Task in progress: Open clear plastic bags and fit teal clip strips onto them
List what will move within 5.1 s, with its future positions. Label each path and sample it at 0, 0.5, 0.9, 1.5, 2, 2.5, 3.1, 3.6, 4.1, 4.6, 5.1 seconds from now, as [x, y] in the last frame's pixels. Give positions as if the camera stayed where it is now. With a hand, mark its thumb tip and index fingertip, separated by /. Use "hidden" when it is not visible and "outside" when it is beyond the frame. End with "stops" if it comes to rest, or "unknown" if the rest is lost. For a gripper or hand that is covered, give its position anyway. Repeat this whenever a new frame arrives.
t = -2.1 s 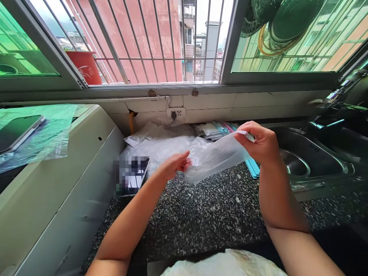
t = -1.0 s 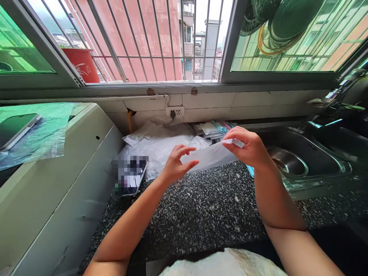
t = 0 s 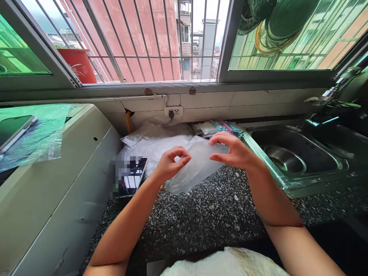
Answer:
clear plastic bag: [194, 166] [187, 158] [181, 152] [181, 146] [185, 142] [189, 149] [190, 150] [192, 163] [193, 170] [187, 167] [184, 162]
left hand: [192, 157]/[190, 162] [182, 151]/[176, 157] [169, 143]/[167, 146] [167, 141]/[164, 144] [167, 137]/[168, 140] [173, 142]/[167, 143] [170, 142]/[167, 145] [188, 153]/[185, 157] [192, 158]/[190, 149] [182, 151]/[182, 154] [173, 145]/[172, 147]
right hand: [208, 157]/[209, 148] [210, 146]/[214, 150] [206, 150]/[201, 143] [201, 149]/[197, 143] [201, 145]/[203, 148] [206, 141]/[209, 143] [212, 138]/[213, 142] [196, 159]/[197, 149] [194, 159]/[197, 162] [193, 161]/[198, 164] [199, 156]/[203, 159]

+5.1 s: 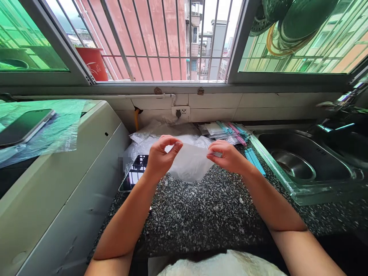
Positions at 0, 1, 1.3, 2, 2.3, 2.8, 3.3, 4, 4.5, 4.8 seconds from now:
clear plastic bag: [191, 161] [196, 163] [198, 165] [198, 167] [195, 162] [198, 160] [201, 163] [199, 156] [203, 148] [203, 149]
left hand: [183, 144]/[181, 145] [187, 150]/[186, 154] [197, 158]/[195, 153] [201, 157]/[199, 153] [191, 149]/[190, 154] [192, 149]/[189, 152] [194, 154]/[193, 157] [187, 145]/[185, 146] [191, 149]/[188, 152] [189, 148]/[188, 151]
right hand: [206, 156]/[211, 159] [212, 150]/[213, 153] [207, 155]/[209, 158] [204, 159]/[208, 163] [204, 158]/[206, 160] [209, 155]/[211, 157] [209, 155]/[210, 157] [207, 153]/[209, 157] [215, 141]/[212, 142] [214, 141]/[214, 144]

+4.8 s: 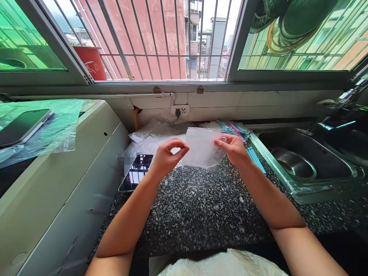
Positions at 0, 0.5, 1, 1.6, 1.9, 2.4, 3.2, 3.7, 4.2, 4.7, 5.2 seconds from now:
clear plastic bag: [202, 148] [199, 154] [196, 164] [193, 160] [190, 154] [192, 152] [188, 155] [188, 155] [200, 163] [203, 160] [198, 159]
left hand: [189, 148]/[187, 150] [191, 150]/[189, 153] [194, 152]/[194, 155] [187, 147]/[186, 151] [179, 143]/[178, 146] [182, 147]/[183, 149] [178, 143]/[177, 147] [178, 141]/[176, 146] [197, 151]/[196, 155] [198, 153]/[195, 157] [191, 148]/[189, 153]
right hand: [213, 140]/[213, 144] [207, 148]/[208, 150] [198, 158]/[199, 156] [197, 161]/[199, 154] [205, 144]/[206, 150] [206, 144]/[208, 149] [201, 152]/[201, 156] [205, 152]/[207, 157] [204, 161]/[204, 157] [207, 156]/[210, 158] [206, 156]/[215, 161]

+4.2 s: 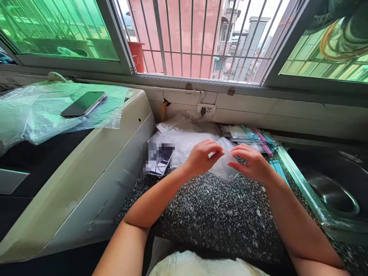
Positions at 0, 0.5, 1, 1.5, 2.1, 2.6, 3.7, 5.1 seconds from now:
clear plastic bag: [224, 164] [227, 162] [223, 160] [227, 163] [227, 165] [229, 166] [233, 156] [229, 155]
left hand: [225, 151]/[222, 155] [224, 154]/[221, 157] [219, 148]/[215, 152] [224, 153]/[221, 158] [225, 156]/[221, 160] [226, 158]/[222, 163] [224, 157]/[219, 160] [226, 156]/[223, 156]
right hand: [228, 162]/[228, 159] [232, 158]/[234, 161] [230, 159]/[239, 165] [232, 159]/[234, 162] [231, 159]/[234, 160] [230, 159]/[233, 159] [250, 143]/[251, 148] [248, 145]/[247, 147]

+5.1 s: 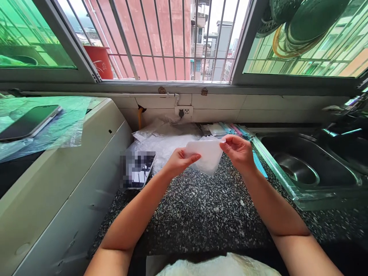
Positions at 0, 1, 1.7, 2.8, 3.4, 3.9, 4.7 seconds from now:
clear plastic bag: [205, 155] [211, 153] [206, 159] [196, 169] [189, 181] [189, 183] [188, 186]
teal clip strip: hidden hidden hidden [252, 164] [252, 164] [246, 165] [197, 174]
left hand: [202, 156]/[201, 156] [197, 160]/[198, 138] [202, 166]/[210, 159] [196, 168]/[198, 166] [186, 180]/[191, 179] stops
right hand: [220, 142]/[220, 144] [223, 137]/[223, 142] [216, 145]/[215, 146] [259, 166]/[259, 167] [254, 169]/[259, 171] [249, 172]/[253, 172] [208, 178]/[207, 175]

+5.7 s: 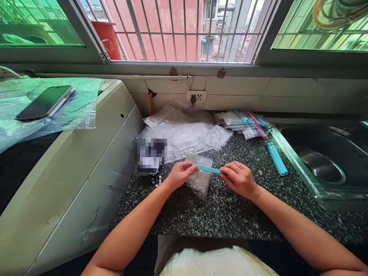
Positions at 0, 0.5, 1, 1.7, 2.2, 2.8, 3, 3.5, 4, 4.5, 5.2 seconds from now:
teal clip strip: [209, 169] [209, 171] [208, 172] [208, 172] [208, 172] [210, 172] [210, 172] [213, 169] [219, 166] [227, 165] [238, 161]
left hand: [198, 166]/[199, 172] [200, 167]/[202, 174] [200, 167]/[201, 176] [200, 166]/[201, 175] [200, 166]/[199, 174] [200, 165]/[198, 174] [199, 164]/[199, 173] [196, 162]/[198, 171] [195, 161]/[196, 170] [193, 159]/[195, 168] [191, 158]/[193, 166]
right hand: [222, 173]/[220, 172] [217, 176]/[216, 174] [217, 176]/[215, 173] [218, 177]/[216, 173] [218, 177]/[217, 174] [219, 177]/[218, 174] [221, 177]/[219, 174] [226, 174]/[225, 170] [232, 170]/[232, 167] [241, 167]/[243, 165] [253, 164]/[252, 161]

